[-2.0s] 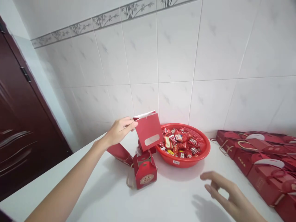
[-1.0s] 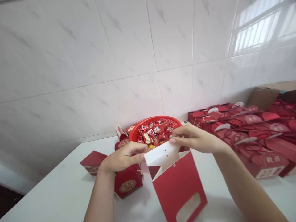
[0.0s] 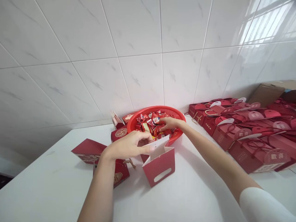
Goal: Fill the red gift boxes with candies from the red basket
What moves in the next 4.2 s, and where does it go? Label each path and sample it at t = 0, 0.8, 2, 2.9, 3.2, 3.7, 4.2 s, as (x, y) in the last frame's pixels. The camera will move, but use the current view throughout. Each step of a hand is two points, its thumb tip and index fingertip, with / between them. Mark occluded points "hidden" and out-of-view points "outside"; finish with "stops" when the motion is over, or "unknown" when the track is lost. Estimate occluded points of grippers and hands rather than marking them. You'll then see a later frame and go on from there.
handful of red wrapped candies: hidden hidden (165, 114) (164, 119) (161, 120) (159, 121) (167, 119)
right hand: (160, 132)/(159, 125) (165, 112)/(163, 115) (166, 111)/(166, 112) (162, 114)/(161, 116) (159, 116)/(160, 117) (158, 118)/(159, 119) (166, 112)/(167, 113)

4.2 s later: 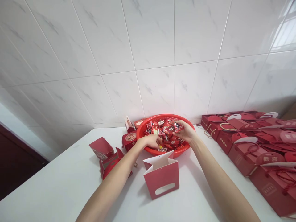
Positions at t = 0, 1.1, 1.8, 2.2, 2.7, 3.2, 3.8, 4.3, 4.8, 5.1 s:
handful of red wrapped candies: (174, 129) (174, 128) (175, 128) (174, 128) (169, 129) (168, 128) (174, 137) (168, 143) (162, 149) (158, 155)
left hand: (158, 149)/(161, 147) (162, 138)/(167, 136) (165, 142)/(168, 142) (163, 128)/(161, 126) (160, 126)/(160, 125) (156, 123)/(157, 123) (153, 162)/(160, 159) (155, 167)/(160, 156) (157, 172)/(160, 159) (157, 172)/(153, 163)
right hand: (175, 121)/(175, 122) (176, 121)/(176, 122) (175, 122)/(175, 122) (175, 121)/(175, 122) (172, 124)/(172, 124) (172, 122)/(172, 123) (178, 132)/(177, 131) (171, 142)/(170, 140) (162, 155)/(159, 150) (157, 159)/(157, 157)

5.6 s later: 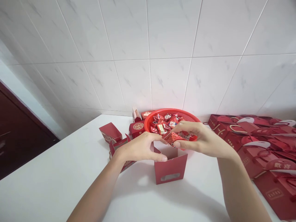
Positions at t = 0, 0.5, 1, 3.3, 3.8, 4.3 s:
red gift box with rope handles: (119, 148) (119, 148) (119, 148) (119, 148) (119, 148) (131, 163)
left hand: (167, 159)/(172, 145) (167, 159)/(170, 144) (168, 160)/(171, 145) (141, 128)/(140, 123) (126, 129)/(128, 123) (139, 142)/(140, 144)
right hand: (174, 143)/(173, 142) (175, 136)/(167, 138) (177, 141)/(170, 129) unknown

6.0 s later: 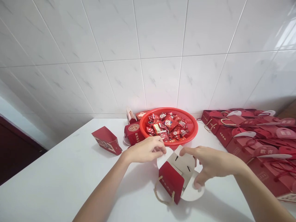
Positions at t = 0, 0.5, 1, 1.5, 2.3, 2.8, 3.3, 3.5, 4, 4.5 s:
handful of red and white wrapped candies: hidden hidden hidden hidden (171, 121) (180, 118) (180, 120) (181, 121) (179, 121) (176, 123)
left hand: (163, 153)/(164, 157) (172, 175)/(155, 164) (164, 177)/(160, 164) (162, 141)/(163, 139) (173, 124)/(174, 128) (166, 145)/(170, 140) (165, 144)/(170, 140) (169, 141)/(173, 138) (172, 125)/(172, 124) (172, 119)/(170, 117)
right hand: (195, 189)/(181, 159) (201, 191)/(180, 159) (198, 178)/(179, 158) (181, 125)/(179, 125) (169, 122)/(169, 120) (174, 117)/(179, 117) (177, 114)/(178, 116) (179, 116)/(178, 116) (178, 119)/(178, 117) (174, 121)/(175, 119)

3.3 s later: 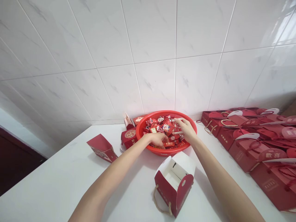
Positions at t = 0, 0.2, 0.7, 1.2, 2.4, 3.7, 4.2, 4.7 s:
left hand: (163, 151)/(168, 145) (167, 147)/(171, 144) (169, 130)/(169, 129) (168, 124)/(166, 122) (162, 150)/(165, 151) (172, 136)/(167, 136) (170, 126)/(166, 130) (170, 123)/(164, 129)
right hand: (174, 118)/(175, 120) (176, 120)/(175, 120) (174, 124)/(175, 121) (171, 126)/(172, 123) (175, 121)/(178, 120) stops

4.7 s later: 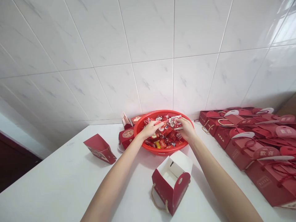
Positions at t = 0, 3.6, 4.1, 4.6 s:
handful of red and white wrapped candies: (174, 123) (174, 160) (174, 160) hidden
right hand: (175, 119)/(177, 120) (170, 166)/(176, 167) (171, 164)/(176, 166) (174, 167)/(167, 174)

